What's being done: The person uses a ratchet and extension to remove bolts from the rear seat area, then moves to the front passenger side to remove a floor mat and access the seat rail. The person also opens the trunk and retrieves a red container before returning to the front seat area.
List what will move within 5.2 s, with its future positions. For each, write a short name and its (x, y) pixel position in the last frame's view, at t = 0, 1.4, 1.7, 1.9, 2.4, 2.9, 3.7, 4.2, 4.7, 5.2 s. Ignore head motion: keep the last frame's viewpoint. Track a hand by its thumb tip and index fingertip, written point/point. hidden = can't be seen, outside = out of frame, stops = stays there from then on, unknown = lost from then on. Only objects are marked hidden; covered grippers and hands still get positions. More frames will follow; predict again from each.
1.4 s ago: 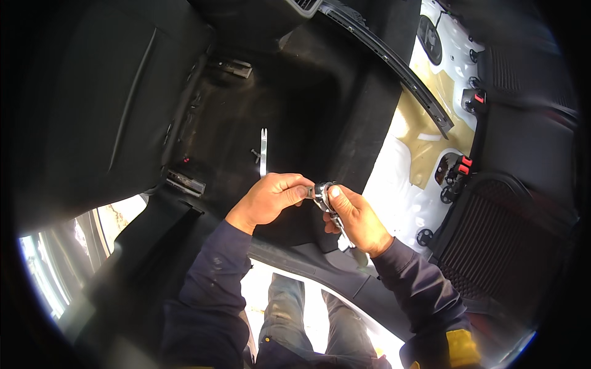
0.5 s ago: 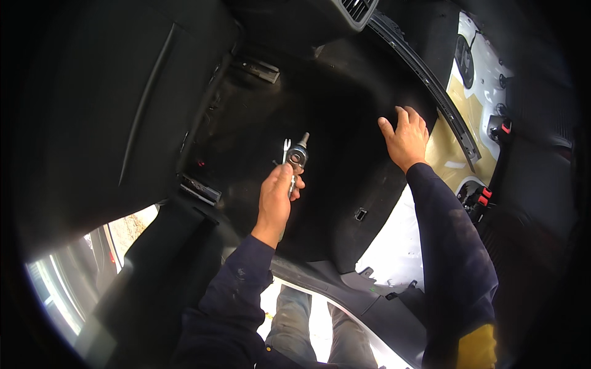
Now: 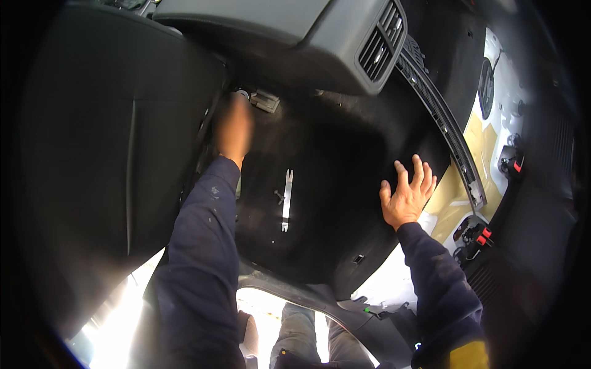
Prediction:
ratchet wrench with green handle: (239, 143) (228, 139) (230, 138) (234, 143) (239, 140) (237, 137) (241, 138) (263, 139) (287, 119) (234, 141)
left hand: (242, 110)/(241, 110) (234, 106)/(227, 100) (236, 101)/(231, 87) (238, 102)/(237, 107) (245, 101)/(247, 111) (251, 102)/(250, 108) (251, 162)/(250, 169) (277, 151)/(280, 159) (303, 121)/(314, 134) (243, 154)/(250, 162)
right hand: (386, 184)/(398, 163) (384, 189)/(395, 166) (386, 188)/(397, 165) (386, 188)/(397, 165) (389, 186)/(400, 163) (271, 111)/(244, 87) (264, 106)/(237, 84) (259, 98)/(235, 80) (403, 173)/(404, 150) (395, 179)/(399, 155)

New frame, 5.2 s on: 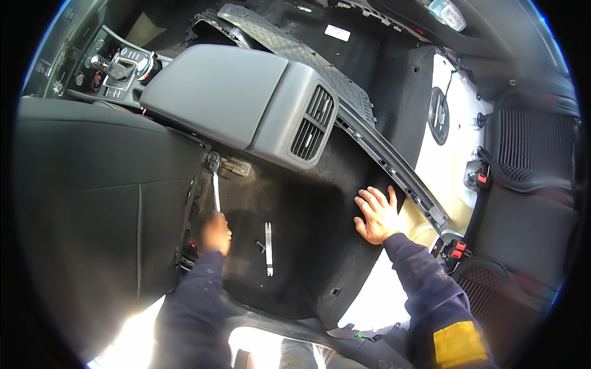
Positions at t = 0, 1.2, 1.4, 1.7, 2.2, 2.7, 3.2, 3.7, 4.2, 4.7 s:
ratchet wrench with green handle: (217, 201) (225, 204) (238, 202) (244, 195) (256, 180) (242, 198) (228, 204) (235, 204) (254, 233) (279, 245)
left hand: (226, 212)/(233, 219) (235, 212)/(237, 221) (247, 201)/(249, 208) (259, 190)/(264, 200) (272, 175)/(271, 182) (258, 196)/(258, 200) (221, 177)/(225, 181) (214, 161)/(227, 170) (247, 196)/(254, 209) (259, 166)/(260, 171)

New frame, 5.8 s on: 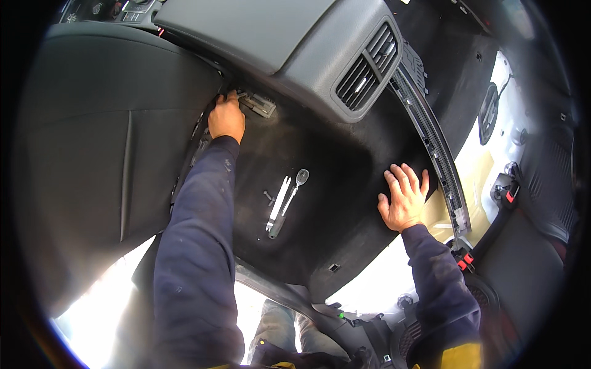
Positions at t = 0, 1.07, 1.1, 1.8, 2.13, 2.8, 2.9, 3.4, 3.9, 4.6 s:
left hand: (234, 106)/(232, 92) (236, 99)/(235, 96) (236, 99)/(236, 95) (242, 99)/(233, 99) (245, 96)/(236, 95) (243, 95)/(239, 92) (246, 96)/(239, 94) (247, 94)/(242, 88) (245, 95)/(244, 87) (244, 98)/(239, 93)

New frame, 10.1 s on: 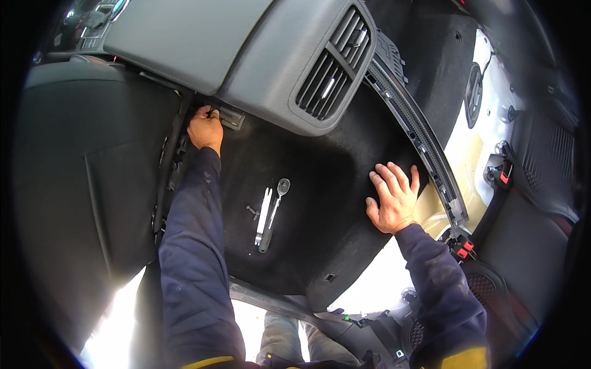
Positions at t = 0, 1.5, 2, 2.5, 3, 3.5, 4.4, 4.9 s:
left hand: (217, 110)/(208, 107) (215, 108)/(205, 105) (212, 108)/(204, 107) (205, 109)/(199, 107) (220, 136)/(220, 131) (257, 196)/(251, 193) (172, 235)/(169, 233) (172, 237)/(169, 231)

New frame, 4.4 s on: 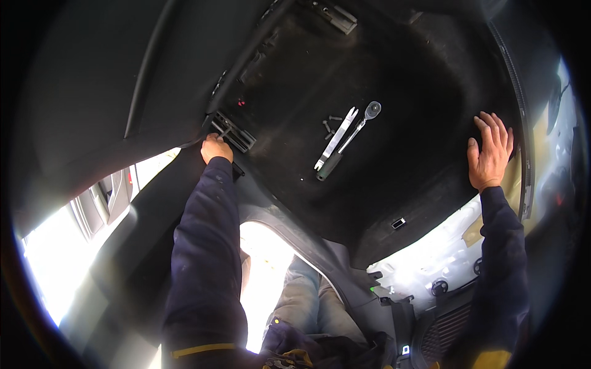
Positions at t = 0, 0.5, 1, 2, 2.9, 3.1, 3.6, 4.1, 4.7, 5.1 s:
ratchet wrench with green handle: (349, 140) (349, 140) (349, 140) (352, 139) (248, 176) (248, 173) (251, 166) (254, 163) (253, 161) (256, 159)
left hand: (219, 138)/(216, 135) (219, 138)/(218, 131) (223, 141)/(219, 130) (352, 141)/(348, 135) (214, 162)/(242, 166) (213, 158)/(241, 162) (218, 145)/(241, 153) (220, 146)/(238, 149) (203, 154)/(223, 143) (205, 149)/(225, 144)

